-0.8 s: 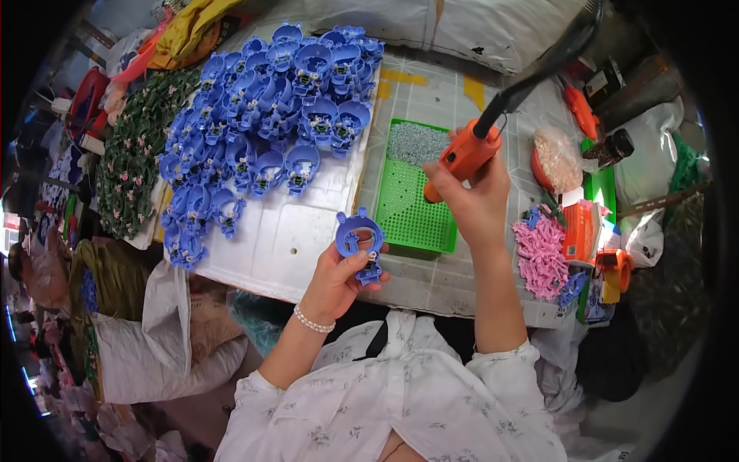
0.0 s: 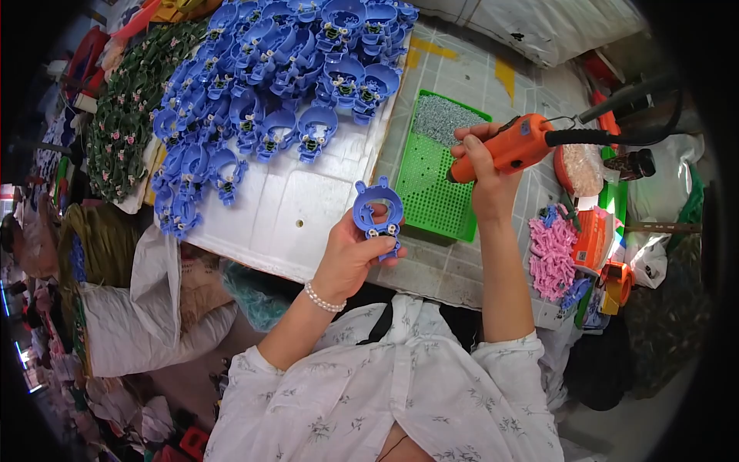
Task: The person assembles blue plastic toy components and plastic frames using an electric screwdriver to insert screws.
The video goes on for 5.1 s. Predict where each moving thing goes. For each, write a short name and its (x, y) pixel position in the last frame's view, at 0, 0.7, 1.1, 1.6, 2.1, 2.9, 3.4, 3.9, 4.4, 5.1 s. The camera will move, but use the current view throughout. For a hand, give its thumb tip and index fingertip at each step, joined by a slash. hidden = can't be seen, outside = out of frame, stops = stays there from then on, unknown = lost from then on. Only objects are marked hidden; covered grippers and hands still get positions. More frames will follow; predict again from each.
blue plastic toy frame: (379, 217) (385, 217) (383, 216) (385, 214) (397, 213) (400, 218) (406, 223) (376, 214) (382, 210) (387, 209)
orange electric screwdriver: (503, 149) (494, 161) (491, 158) (493, 159) (523, 241) (506, 256) (501, 267) (496, 175) (484, 168) (501, 173)
left hand: (393, 242)/(387, 210) (398, 242)/(392, 206) (396, 241)/(391, 205) (398, 238)/(392, 205) (410, 236)/(401, 206) (414, 239)/(402, 214) (419, 243)/(409, 219) (392, 234)/(380, 199) (397, 231)/(383, 199) (398, 230)/(386, 201)
right hand: (468, 139)/(477, 128) (469, 150)/(471, 142) (467, 149)/(470, 144) (467, 150)/(470, 144) (528, 246)/(495, 188) (494, 263)/(470, 206) (471, 278)/(459, 222) (467, 166)/(470, 154) (459, 160)/(459, 149) (476, 164)/(473, 149)

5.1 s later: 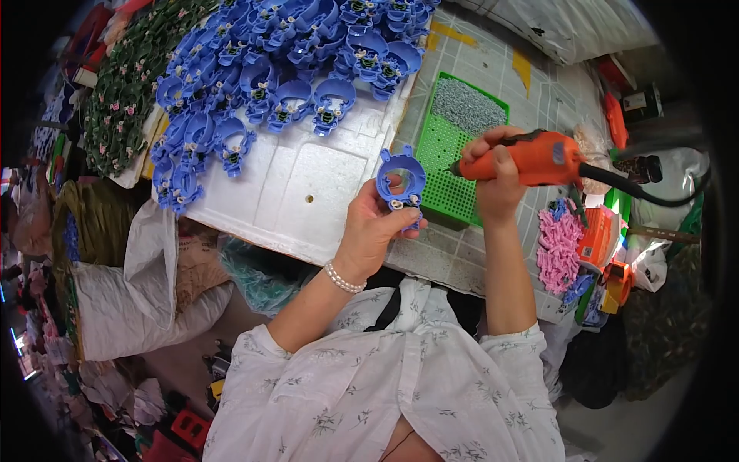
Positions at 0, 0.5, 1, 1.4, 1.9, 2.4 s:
blue plastic toy frame: (402, 188) (419, 187) (416, 191) (419, 188) (245, 207) (285, 264)
orange electric screwdriver: (522, 159) (530, 251) (512, 250) (530, 249) (552, 234) (538, 213)
left hand: (413, 211)/(401, 180) (427, 212)/(415, 184) (434, 208)/(416, 193) (429, 209)/(416, 189) (265, 224)/(249, 201) (293, 268)/(289, 264)
right hand: (499, 148)/(494, 133) (539, 280)/(504, 201) (490, 264)/(473, 201) (513, 275)/(489, 201) (560, 245)/(530, 192) (548, 217)/(515, 176)

